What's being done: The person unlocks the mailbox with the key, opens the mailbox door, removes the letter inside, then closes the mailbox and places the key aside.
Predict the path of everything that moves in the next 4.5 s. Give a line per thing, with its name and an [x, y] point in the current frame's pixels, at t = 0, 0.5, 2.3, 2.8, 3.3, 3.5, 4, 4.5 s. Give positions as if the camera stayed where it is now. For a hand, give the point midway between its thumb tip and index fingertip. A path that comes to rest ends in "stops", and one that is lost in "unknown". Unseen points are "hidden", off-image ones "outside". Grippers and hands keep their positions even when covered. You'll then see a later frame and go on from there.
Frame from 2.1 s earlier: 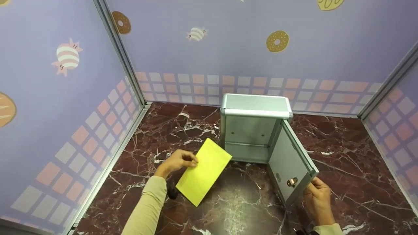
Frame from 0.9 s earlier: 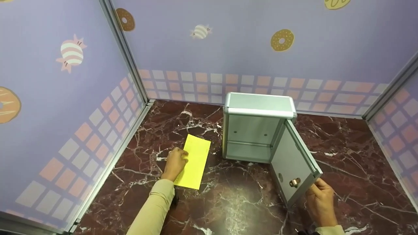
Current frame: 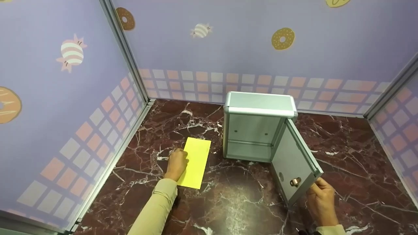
gray metal mailbox door: [294, 162] [294, 162] [296, 163] [292, 162] [288, 162] [286, 161] [279, 161] [274, 158]
left hand: [186, 155] [185, 157] [223, 106] stops

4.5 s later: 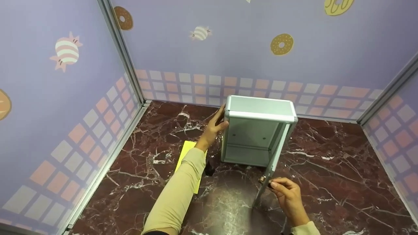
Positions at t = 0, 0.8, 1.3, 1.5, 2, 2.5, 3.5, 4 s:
gray metal mailbox door: [274, 163] [269, 160] [264, 157] [262, 156] [258, 153] [256, 151] [254, 145] [256, 143]
small metal key: [270, 182] [257, 177] [251, 172] [248, 170] [243, 164] [240, 159] [235, 151] [234, 148]
right hand: [270, 180] [259, 175] [251, 170] [249, 168] [243, 162] [239, 158] [235, 149] [233, 146]

